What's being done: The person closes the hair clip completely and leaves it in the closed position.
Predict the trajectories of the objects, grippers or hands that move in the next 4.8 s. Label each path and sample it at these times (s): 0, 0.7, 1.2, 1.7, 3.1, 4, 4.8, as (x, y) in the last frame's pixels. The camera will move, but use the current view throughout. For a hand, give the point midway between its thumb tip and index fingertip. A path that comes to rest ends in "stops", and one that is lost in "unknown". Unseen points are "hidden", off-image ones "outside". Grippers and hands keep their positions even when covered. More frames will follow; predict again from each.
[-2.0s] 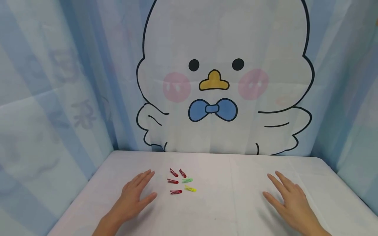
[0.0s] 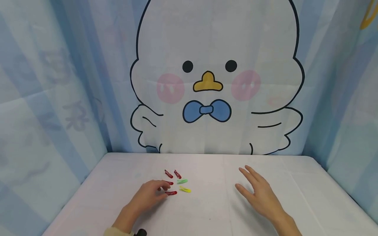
red snap hair clip: (171, 193) (171, 194) (172, 192) (177, 189) (194, 177) (200, 181) (204, 186)
left hand: (171, 192) (169, 193) (171, 190) (175, 186) (191, 174) (196, 177) (200, 183)
right hand: (239, 175) (236, 175) (236, 175) (233, 176) (224, 171) (215, 177) (209, 183)

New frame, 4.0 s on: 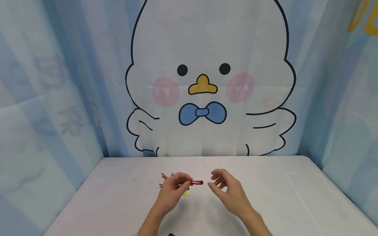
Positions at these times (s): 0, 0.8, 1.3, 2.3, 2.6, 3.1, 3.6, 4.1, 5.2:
red snap hair clip: (197, 183) (200, 187) (200, 187) (199, 187) (200, 187) (205, 181) (208, 177) (220, 173) (230, 178)
left hand: (193, 179) (197, 185) (199, 186) (196, 186) (197, 185) (191, 179) (183, 177) (181, 179) (182, 189)
right hand: (211, 178) (206, 185) (206, 184) (203, 187) (204, 188) (209, 183) (214, 180) (224, 175) (233, 179)

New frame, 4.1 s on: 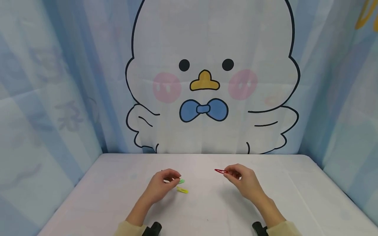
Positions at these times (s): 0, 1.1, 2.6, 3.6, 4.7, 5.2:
red snap hair clip: (221, 171) (231, 177) (230, 180) stops
yellow snap hair clip: (183, 191) (183, 191) (185, 189) (187, 186) (200, 190) (198, 191)
left hand: (181, 177) (182, 186) (181, 185) (184, 183) (195, 188) (197, 188)
right hand: (226, 174) (234, 177) (236, 174) (221, 180) (205, 189) (204, 189)

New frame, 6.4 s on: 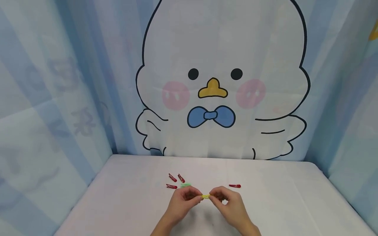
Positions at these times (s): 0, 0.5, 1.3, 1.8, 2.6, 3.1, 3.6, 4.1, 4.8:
yellow snap hair clip: (206, 196) (205, 196) (207, 195) (206, 195) (208, 194) (220, 191) (228, 189) (233, 186) (235, 191)
left hand: (203, 194) (203, 192) (204, 194) (203, 193) (203, 190) (182, 185) (168, 181) (168, 181) (170, 183)
right hand: (211, 194) (211, 194) (212, 195) (212, 195) (213, 195) (222, 191) (231, 188) (235, 186) (238, 189)

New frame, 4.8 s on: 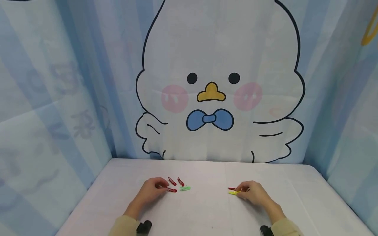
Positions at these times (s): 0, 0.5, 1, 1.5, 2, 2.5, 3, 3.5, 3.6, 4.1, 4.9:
red snap hair clip: (171, 190) (172, 190) (172, 191) (175, 188) (181, 185) (189, 186) (195, 190) (202, 193) (202, 194) (202, 198) (203, 197)
left hand: (170, 186) (169, 188) (169, 188) (173, 186) (178, 183) (185, 183) (191, 186) (197, 189) (197, 190) (198, 193) (200, 194)
right hand: (237, 191) (237, 191) (238, 191) (237, 186) (232, 184) (227, 184) (217, 185) (210, 189) (208, 191) (206, 196) (208, 195)

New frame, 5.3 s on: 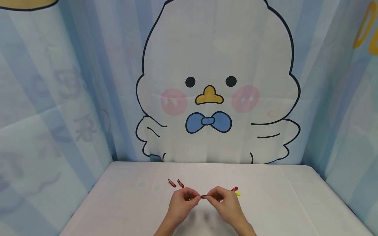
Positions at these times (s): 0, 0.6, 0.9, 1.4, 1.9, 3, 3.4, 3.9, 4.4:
red snap hair clip: (204, 197) (203, 198) (203, 200) (204, 198) (204, 197) (228, 193) (233, 196) (235, 200) (236, 201)
left hand: (201, 195) (200, 195) (200, 196) (201, 197) (200, 196) (173, 181) (170, 179) stops
right hand: (208, 195) (208, 197) (208, 198) (208, 198) (208, 197) (230, 193) (235, 196) (238, 199) (239, 195)

